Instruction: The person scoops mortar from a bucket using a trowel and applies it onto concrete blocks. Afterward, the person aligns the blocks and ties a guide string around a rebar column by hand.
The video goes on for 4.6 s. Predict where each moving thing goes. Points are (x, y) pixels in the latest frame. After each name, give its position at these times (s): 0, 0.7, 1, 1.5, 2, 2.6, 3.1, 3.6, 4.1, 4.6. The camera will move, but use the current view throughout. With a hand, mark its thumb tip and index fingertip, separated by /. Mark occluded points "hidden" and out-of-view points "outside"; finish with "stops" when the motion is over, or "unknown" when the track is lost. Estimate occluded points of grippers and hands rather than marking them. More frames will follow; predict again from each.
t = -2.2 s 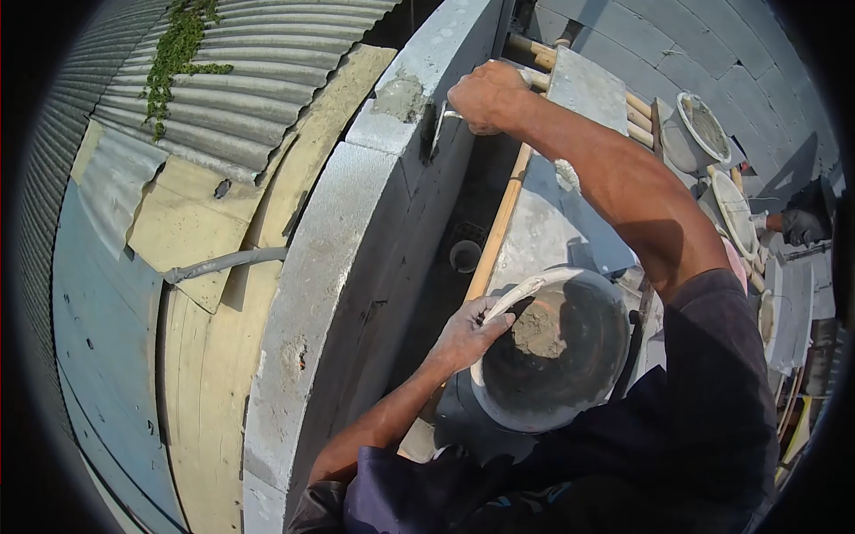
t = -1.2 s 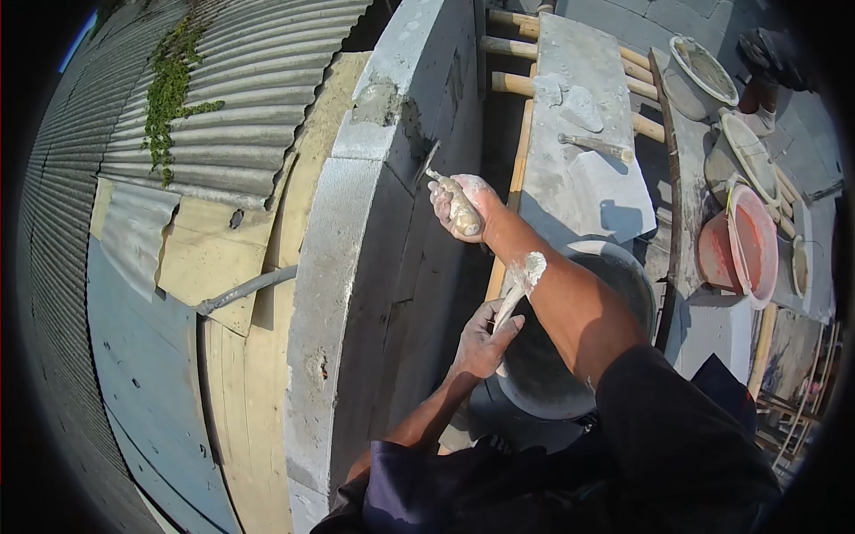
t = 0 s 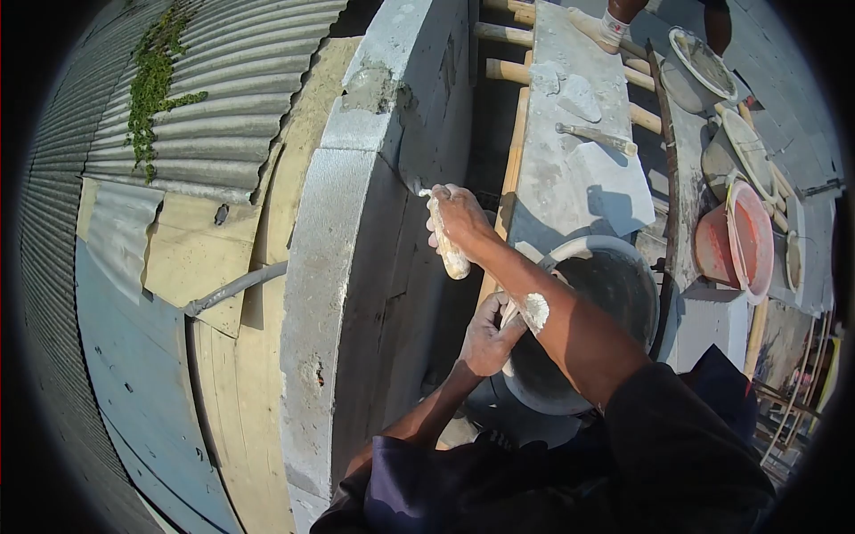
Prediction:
steel mortar trowel: (426, 194) (437, 143) (441, 141) (467, 152) (425, 74) (407, 65) (466, 24) (436, 162) (417, 99) (406, 169)
right hand: (435, 191)/(431, 208) (459, 142)/(438, 161) (479, 142)/(454, 168) (494, 157)/(514, 157) (454, 63)/(469, 58) (429, 48)/(451, 41) (487, 46)/(496, 38) (448, 192)/(452, 186) (430, 101)/(464, 104) (422, 160)/(452, 156)

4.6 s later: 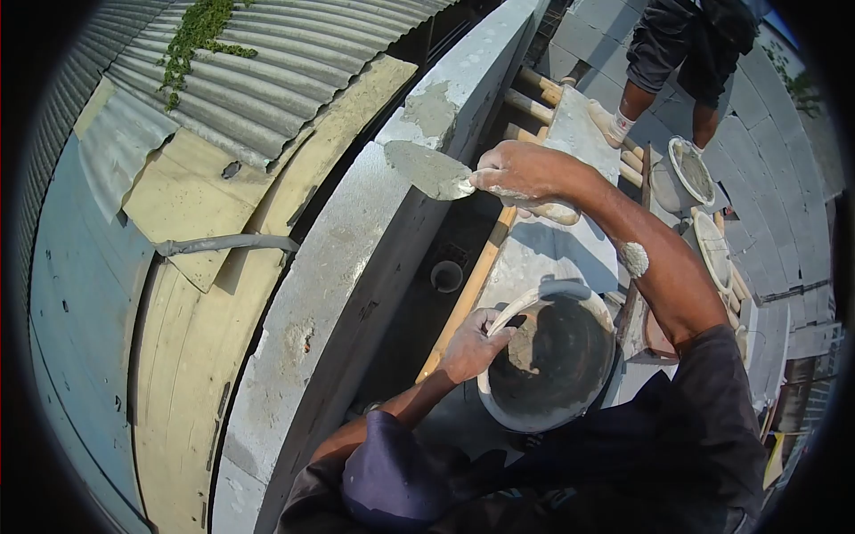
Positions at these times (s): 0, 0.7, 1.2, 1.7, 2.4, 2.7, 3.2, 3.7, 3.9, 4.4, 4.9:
steel mortar trowel: (457, 182) (469, 120) (496, 166) (443, 241) (519, 233) (663, 352) outside hidden hidden hidden hidden
white mortar bucket: (546, 356) (540, 360) (529, 364) (513, 373) (492, 399) (453, 378) (444, 311) (584, 318) (604, 375) hidden hidden
left hand: (511, 332)/(502, 326) (512, 334)/(501, 330) (511, 332)/(502, 328) (515, 330)/(506, 322) (501, 350)/(481, 345) (482, 391)/(469, 388) (429, 326)/(418, 344) (449, 220)/(448, 267) (671, 379)/(627, 394) unknown
right hand: (477, 178)/(492, 185) (488, 123)/(500, 136) (492, 178)/(493, 191) (435, 246)/(442, 242) (523, 229)/(517, 247) (667, 370)/(657, 372) unknown

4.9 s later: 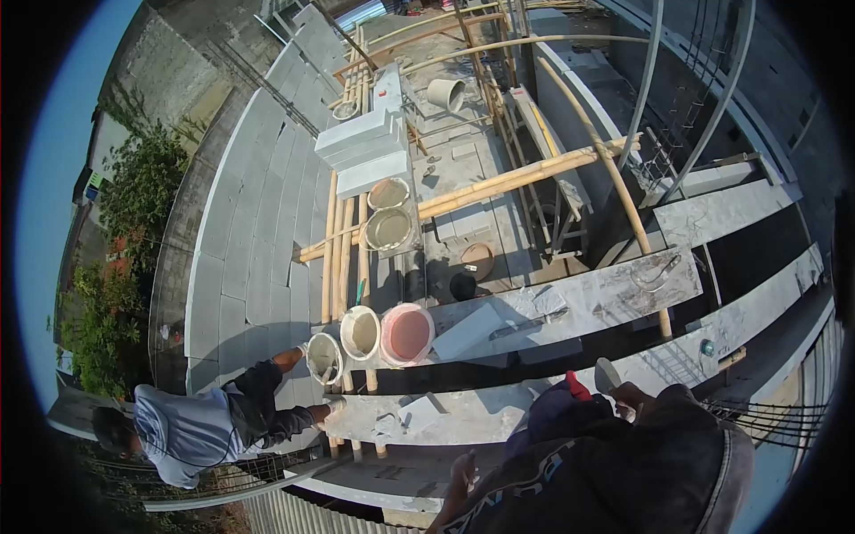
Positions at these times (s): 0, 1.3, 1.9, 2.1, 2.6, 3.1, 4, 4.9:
steel mortar trowel: (612, 383) (594, 365) (490, 284) (442, 256) (493, 380) (414, 379) hidden (389, 367)
left hand: (486, 456)/(476, 443) (521, 466)/(519, 465) (520, 482)/(523, 485) (516, 486)/(519, 489) (487, 491)/(497, 495) (426, 507)/(439, 515) (416, 486)/(425, 490) (407, 481)/(418, 486)
right hand: (607, 386)/(613, 395) (595, 378)/(594, 374) (492, 297)/(482, 290) (450, 274)/(451, 273) (505, 384)/(503, 382) (417, 383)/(420, 383) (421, 393)/(424, 392) (411, 383)/(413, 381)

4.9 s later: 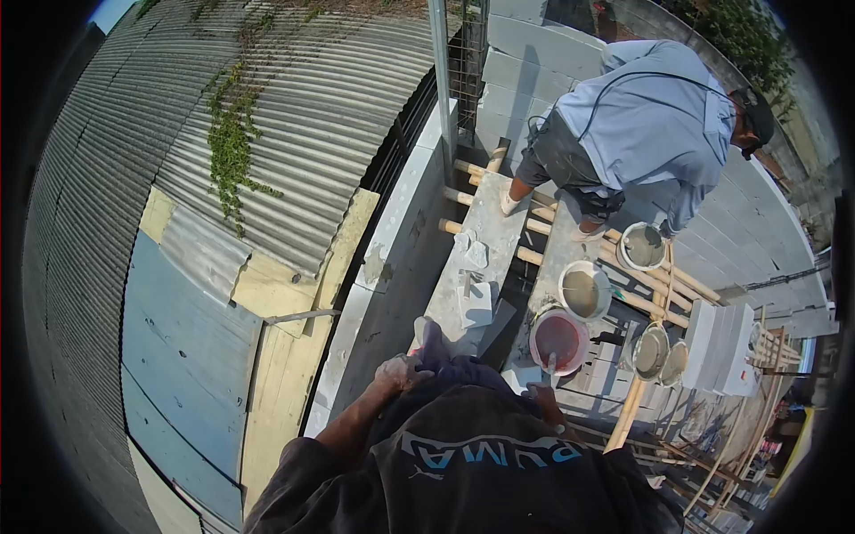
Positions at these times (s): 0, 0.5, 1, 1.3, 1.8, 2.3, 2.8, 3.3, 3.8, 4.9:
steel mortar trowel: (552, 370) (551, 367) (551, 367) (551, 369) (552, 369) (555, 369) (553, 367) (545, 338) hidden hidden
left hand: (429, 372)/(415, 369) (433, 373)/(416, 364) (434, 369)/(416, 362) (434, 376)/(416, 367) (435, 377)/(416, 365) (435, 370)/(414, 362) (439, 373)/(417, 369) (428, 327)/(412, 328) (418, 282)/(405, 287) (481, 153)/(474, 164)
right hand: (526, 387)/(525, 383) (546, 377)/(541, 377) (539, 382)/(535, 379) (541, 382)/(536, 380) (540, 384)/(535, 381) (532, 388)/(530, 381) (540, 383)/(536, 383) (544, 337)/(538, 341) (533, 310)/(531, 316) (503, 142)/(502, 152)

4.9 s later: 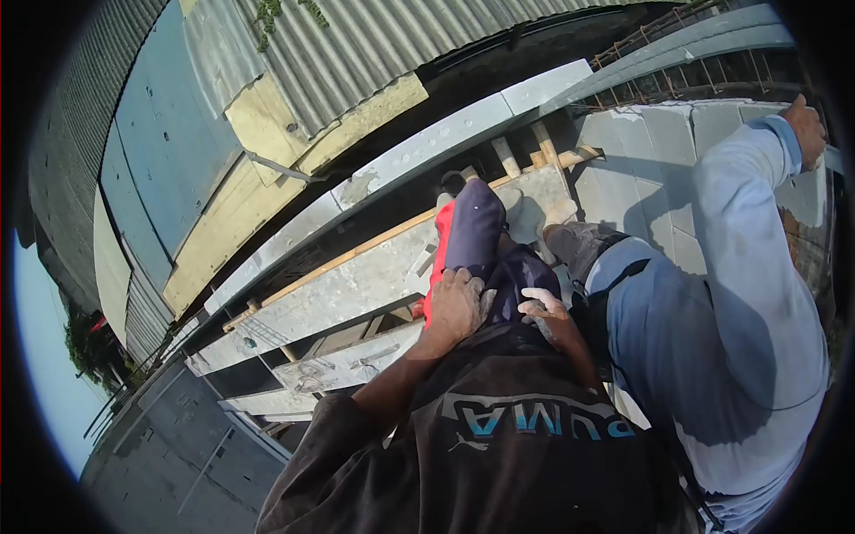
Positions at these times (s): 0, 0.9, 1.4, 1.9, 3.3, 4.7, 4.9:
wooden-handled hammer: (427, 262) (427, 262) (432, 256) (381, 266) hidden hidden hidden
left hand: (493, 294)/(478, 288) (422, 278)/(412, 284) (428, 265)/(427, 270) (386, 281)/(389, 282) (479, 150)/(475, 153) (433, 159)/(436, 161) (431, 161)/(433, 162)
right hand: (526, 307)/(525, 292) (509, 261)/(510, 259) (528, 242)/(530, 247) (528, 236)/(529, 243) (556, 135)/(559, 134) (559, 107)/(556, 106) (584, 107)/(583, 105)

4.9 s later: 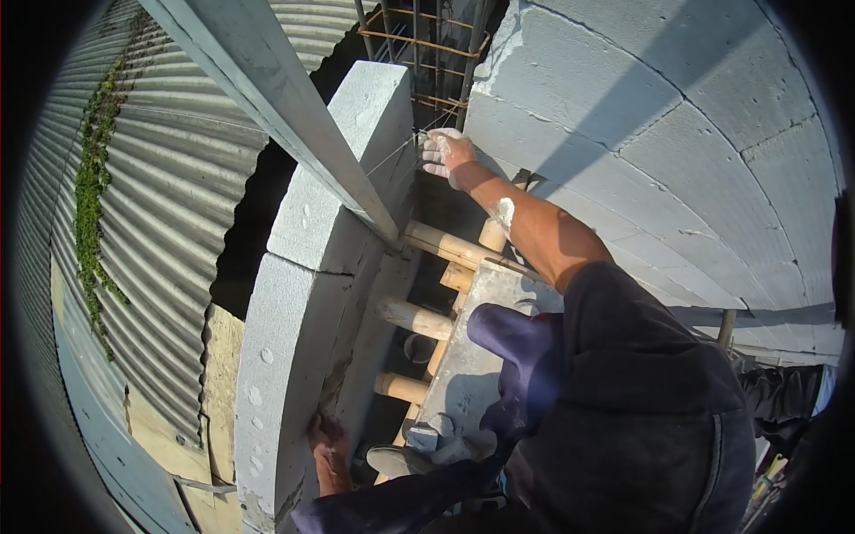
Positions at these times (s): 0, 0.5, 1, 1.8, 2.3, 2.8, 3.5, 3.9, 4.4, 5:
thin guide string: (403, 147) (401, 147) (399, 147) (404, 151) (394, 157) (396, 159) (402, 155) (396, 159) (394, 168) (399, 163)
left hand: (316, 415)/(319, 416) (316, 414)/(319, 414) (318, 413)/(321, 414) (365, 392)/(369, 393) (367, 360)/(362, 353) (386, 265)/(371, 258) (302, 334)/(293, 326) (294, 289)/(295, 294) (298, 265)/(299, 275) (301, 265)/(300, 276)
right hand: (432, 135)/(428, 135) (451, 107)/(447, 108) (450, 101)/(445, 106) (452, 106)/(452, 110) (450, 102)/(452, 105) (455, 110)/(454, 114) (452, 108)/(452, 113) (452, 108)/(452, 112) (454, 103)/(451, 105) (454, 113)/(454, 108)

